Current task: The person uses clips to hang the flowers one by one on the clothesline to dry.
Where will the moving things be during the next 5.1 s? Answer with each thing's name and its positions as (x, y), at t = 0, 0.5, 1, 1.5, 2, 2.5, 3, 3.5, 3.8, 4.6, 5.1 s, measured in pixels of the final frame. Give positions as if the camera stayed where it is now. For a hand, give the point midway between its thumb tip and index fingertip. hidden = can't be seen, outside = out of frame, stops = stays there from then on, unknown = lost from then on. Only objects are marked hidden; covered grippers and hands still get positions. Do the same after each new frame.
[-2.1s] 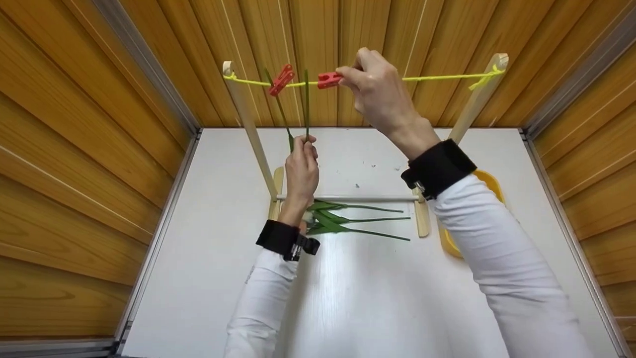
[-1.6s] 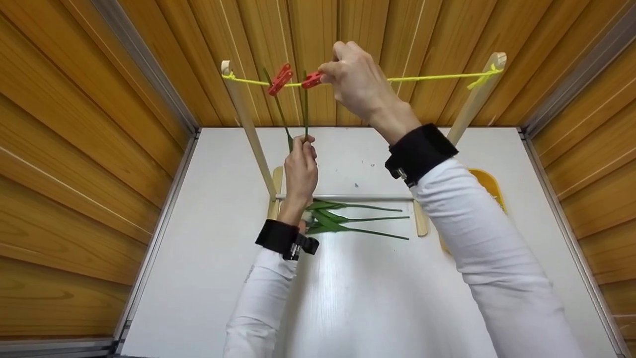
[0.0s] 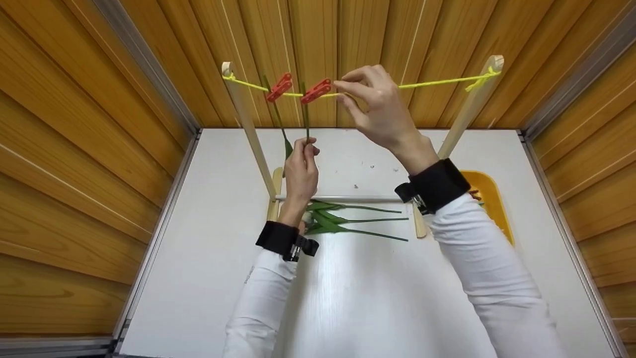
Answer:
left hand: (318, 146) (320, 145) (314, 145) (327, 160) (345, 176) (350, 186) (350, 191) (354, 198) (356, 205) (359, 215) (364, 224)
right hand: (341, 93) (359, 112) (379, 138) (406, 164) (449, 180) (465, 197) (466, 207) (466, 212) (464, 214) (469, 216) (473, 218)

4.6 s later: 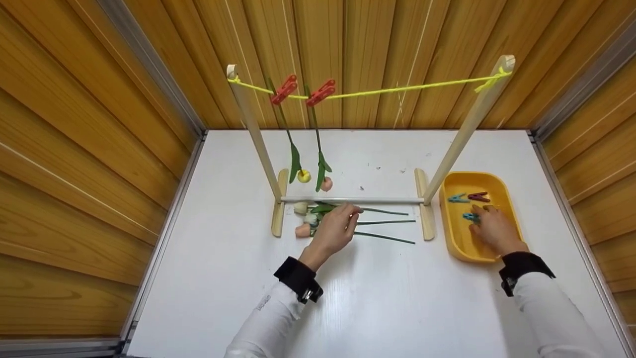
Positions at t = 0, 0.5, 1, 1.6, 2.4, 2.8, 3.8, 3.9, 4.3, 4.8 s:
blue clothespin: (471, 217) (473, 217) (469, 217) (465, 209) (446, 204) (440, 201) (431, 197) stops
left hand: (365, 217) (370, 227) (371, 232) (369, 235) (369, 234) (372, 238) (366, 238) stops
right hand: (478, 219) (482, 221) (480, 223) (478, 214) (457, 209) (451, 207) (443, 205) stops

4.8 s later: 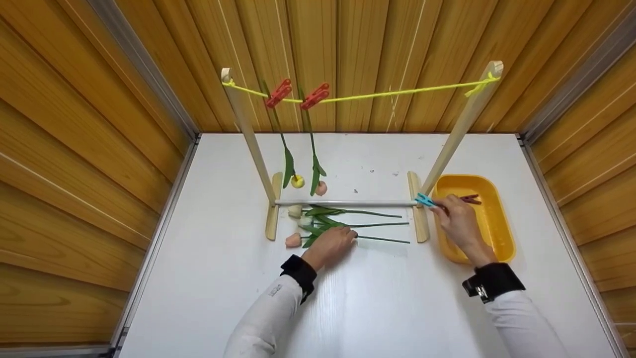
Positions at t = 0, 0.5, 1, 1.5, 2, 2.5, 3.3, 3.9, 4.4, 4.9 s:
blue clothespin: (425, 201) (423, 203) (420, 205) (417, 206) (415, 206) (413, 205) (410, 195) (396, 176) (380, 145) (362, 102)
peach-pink tulip: (348, 237) (351, 222) (349, 209) (346, 188) (336, 169) (333, 156) stops
left hand: (355, 241) (358, 227) (359, 215) (355, 192) (347, 172) (343, 160) (342, 154) stops
right hand: (437, 208) (435, 210) (432, 212) (428, 214) (425, 214) (422, 213) (424, 200) (410, 180) (395, 147) (378, 102)

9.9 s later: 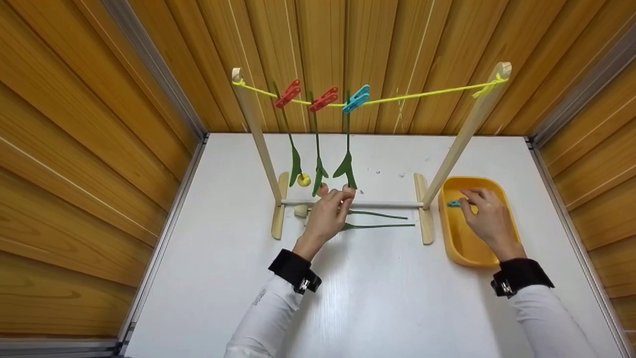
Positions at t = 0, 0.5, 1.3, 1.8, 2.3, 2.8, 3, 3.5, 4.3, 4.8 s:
light blue clothespin: (453, 204) (453, 204) (455, 203) (456, 213) (456, 222) (456, 223) (456, 223) (459, 221) (455, 207) (444, 198)
left hand: (357, 202) (363, 212) (367, 221) (370, 223) (372, 226) (373, 229) (373, 231) (365, 227) (363, 227) (358, 228)
right hand: (466, 198) (466, 203) (455, 213) (457, 222) (463, 224) (464, 228) (464, 229) (469, 227) (465, 213) (453, 206)

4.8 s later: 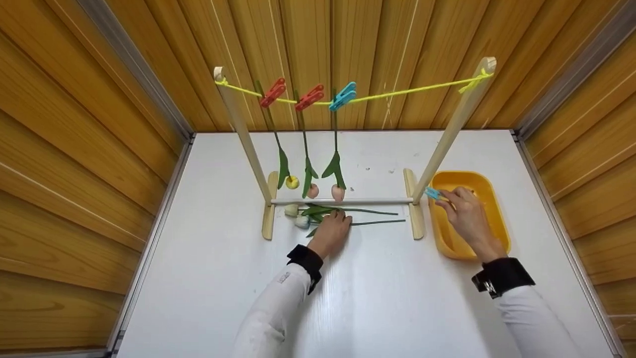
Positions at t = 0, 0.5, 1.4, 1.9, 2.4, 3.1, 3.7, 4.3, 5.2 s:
light blue clothespin: (433, 193) (422, 193) (422, 193) (424, 191) (424, 190) (420, 193) (417, 194) (418, 195) (414, 186)
white tulip: (350, 224) (349, 226) (347, 230) (347, 224) (348, 215) (345, 187) (342, 167) (344, 157) (344, 156)
left hand: (349, 225) (348, 228) (348, 235) (349, 230) (352, 220) (353, 191) (352, 172) (355, 161) (354, 159)
right hand: (442, 201) (431, 199) (431, 199) (435, 197) (435, 196) (431, 199) (428, 201) (428, 201) (428, 190)

